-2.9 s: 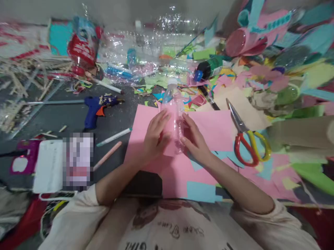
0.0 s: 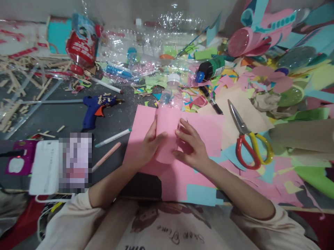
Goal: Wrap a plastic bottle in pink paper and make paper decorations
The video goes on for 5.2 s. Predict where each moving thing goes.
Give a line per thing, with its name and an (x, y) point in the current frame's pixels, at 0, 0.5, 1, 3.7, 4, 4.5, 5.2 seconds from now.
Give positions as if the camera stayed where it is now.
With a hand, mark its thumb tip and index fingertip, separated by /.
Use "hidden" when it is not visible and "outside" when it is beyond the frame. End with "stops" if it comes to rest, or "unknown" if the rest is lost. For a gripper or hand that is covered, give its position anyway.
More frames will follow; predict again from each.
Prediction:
clear plastic bottle with white cap: (170, 122) (169, 120) (167, 125) (170, 129) (169, 129) (160, 125) (168, 159)
pink paper wrapper: (180, 134) (176, 134) (173, 138) (171, 143) (171, 143) (167, 138) (175, 140)
right hand: (171, 151)/(176, 132) (173, 152)/(174, 133) (175, 155)/(178, 129) (178, 153)/(184, 121) (176, 152)/(181, 123) (168, 159)/(167, 135) (194, 133)/(173, 133)

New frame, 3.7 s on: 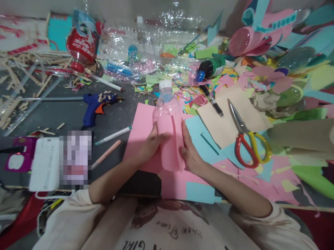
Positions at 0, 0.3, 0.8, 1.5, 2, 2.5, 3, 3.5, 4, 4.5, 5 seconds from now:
clear plastic bottle with white cap: (170, 127) (170, 127) (160, 123) (168, 157) (167, 146) (180, 147) (182, 147) (190, 140) (193, 136) stops
pink paper wrapper: (171, 142) (171, 142) (167, 137) (175, 138) (170, 129) (182, 135) (183, 135) (191, 129) (194, 126) stops
left hand: (170, 132)/(169, 116) (173, 133)/(170, 115) (169, 135)/(174, 126) (166, 134)/(167, 131) (167, 137)/(166, 132) (180, 149)/(184, 128) (180, 146)/(184, 125) (167, 144)/(169, 118) (191, 174)/(190, 134) (191, 174)/(188, 136) (190, 170)/(184, 132)
right hand: (177, 152)/(184, 120) (175, 150)/(182, 122) (168, 157)/(167, 133) (194, 131)/(173, 131) (177, 129)/(176, 111) (188, 136)/(173, 123) (187, 137)/(173, 123) (193, 130)/(185, 124) (197, 126)/(186, 117) (199, 125)/(187, 116) (199, 127)/(184, 117)

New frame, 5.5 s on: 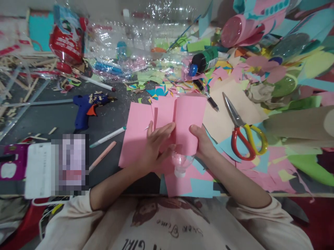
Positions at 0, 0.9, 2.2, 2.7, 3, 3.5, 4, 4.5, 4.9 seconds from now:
clear plastic bottle with white cap: (186, 134) (185, 136) (193, 124) (193, 122) (194, 122) (194, 122) (194, 124) (193, 130) (192, 133)
pink paper wrapper: (187, 124) (186, 125) (194, 112) (195, 110) (195, 111) (195, 110) (194, 112) (191, 118) (189, 122)
blue hot glue gun: (88, 104) (88, 104) (88, 93) (135, 110) (142, 115) (143, 117) (143, 116) (137, 112) (130, 106)
left hand: (173, 146)/(178, 126) (173, 137)/(178, 115) (99, 110)/(76, 98) (137, 123)/(129, 113) (138, 126)/(136, 114) (136, 127)/(137, 117) (135, 124)/(134, 118) (132, 121)/(131, 115) (127, 117)/(125, 112)
right hand: (189, 125)/(179, 117) (184, 125)/(175, 118) (200, 115)/(191, 115) (201, 112)/(192, 113) (200, 112)/(192, 114) (202, 112)/(191, 112) (200, 114)/(191, 115) (198, 119)/(189, 120) (194, 125)/(186, 123)

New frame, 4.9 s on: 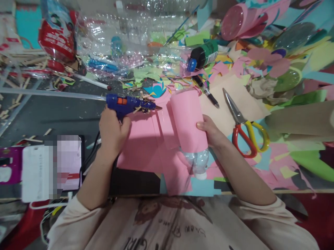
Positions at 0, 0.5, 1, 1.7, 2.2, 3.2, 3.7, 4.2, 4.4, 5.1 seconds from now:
clear plastic bottle with white cap: (191, 132) (191, 130) (197, 118) (195, 121) (193, 127) (192, 131) (194, 129) (192, 124) (189, 123) (185, 119)
pink paper wrapper: (188, 121) (189, 118) (199, 106) (196, 109) (192, 114) (189, 122) (192, 118) (193, 111) (190, 110) (188, 108)
blue hot glue gun: (127, 106) (119, 104) (133, 116) (135, 115) (130, 111) (121, 103) (88, 98) (91, 106) stops
left hand: (124, 117)/(122, 111) (128, 115)/(118, 106) (132, 124)/(129, 117) (132, 123)/(127, 122) (128, 120)/(125, 116) (124, 112)/(116, 104) (101, 106)/(86, 103) (120, 104)/(121, 96) (146, 106)/(161, 111) (155, 131)/(172, 119)
right hand: (194, 124)/(185, 122) (193, 122)/(186, 119) (205, 109)/(191, 108) (203, 112)/(189, 111) (200, 118)/(188, 115) (197, 126)/(186, 119) (202, 121)/(189, 119) (203, 115)/(189, 115) (198, 113)/(184, 112) (191, 113)/(181, 108)

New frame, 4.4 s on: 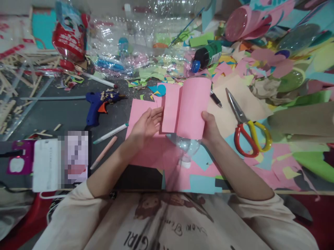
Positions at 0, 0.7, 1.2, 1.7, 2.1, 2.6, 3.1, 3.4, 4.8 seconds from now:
clear plastic bottle with white cap: (192, 120) (187, 115) (190, 113) (190, 113) (188, 116) (187, 118) (184, 120) (181, 126) (184, 125)
pink paper wrapper: (193, 108) (189, 104) (193, 101) (194, 103) (191, 106) (190, 108) (187, 110) (182, 117) (185, 113)
left hand: (151, 104)/(164, 109) (159, 127)/(175, 116) (157, 130)/(171, 119) (153, 135)/(164, 113) (164, 135)/(178, 125) (163, 133)/(178, 123) (164, 135)/(176, 126) (165, 136)/(173, 113) (167, 128)/(170, 119)
right hand: (201, 111)/(187, 110) (194, 110)/(184, 106) (198, 107)/(187, 102) (197, 108)/(187, 102) (195, 110)/(184, 102) (192, 114)/(182, 107) (190, 116)/(179, 110) (187, 122)/(175, 114) (192, 113)/(175, 114)

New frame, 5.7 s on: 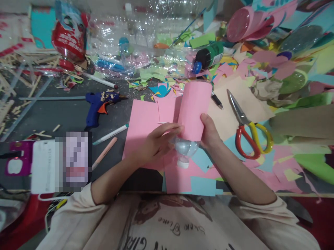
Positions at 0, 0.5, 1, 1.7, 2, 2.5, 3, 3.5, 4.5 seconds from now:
clear plastic bottle with white cap: (192, 122) (205, 117) (205, 90) (211, 93) stops
pink paper wrapper: (194, 111) (207, 103) (217, 88) (223, 91) stops
long pink paper strip: (171, 151) (171, 151) (171, 151) (171, 151) (171, 151) (170, 148) (167, 142) (161, 138) (145, 134)
small pink paper scrap: hidden (155, 125) (153, 121) (177, 126) (189, 117) (184, 119) (175, 121) (170, 116) (176, 113)
left hand: (173, 148)/(186, 131) (155, 119)/(148, 114) (148, 111)/(141, 107) (158, 121)/(157, 115) (153, 118)/(156, 109) (166, 130)/(169, 123) (157, 124)/(160, 112) (148, 120)/(151, 106) (132, 111)/(129, 98)
right hand: (200, 113)/(187, 113) (222, 101)/(199, 103) (215, 105)/(206, 100) (178, 126)/(179, 135) (186, 121)/(185, 111) (182, 123)/(186, 125) (180, 124)/(177, 125) (180, 125)/(174, 123) (186, 121)/(178, 118)

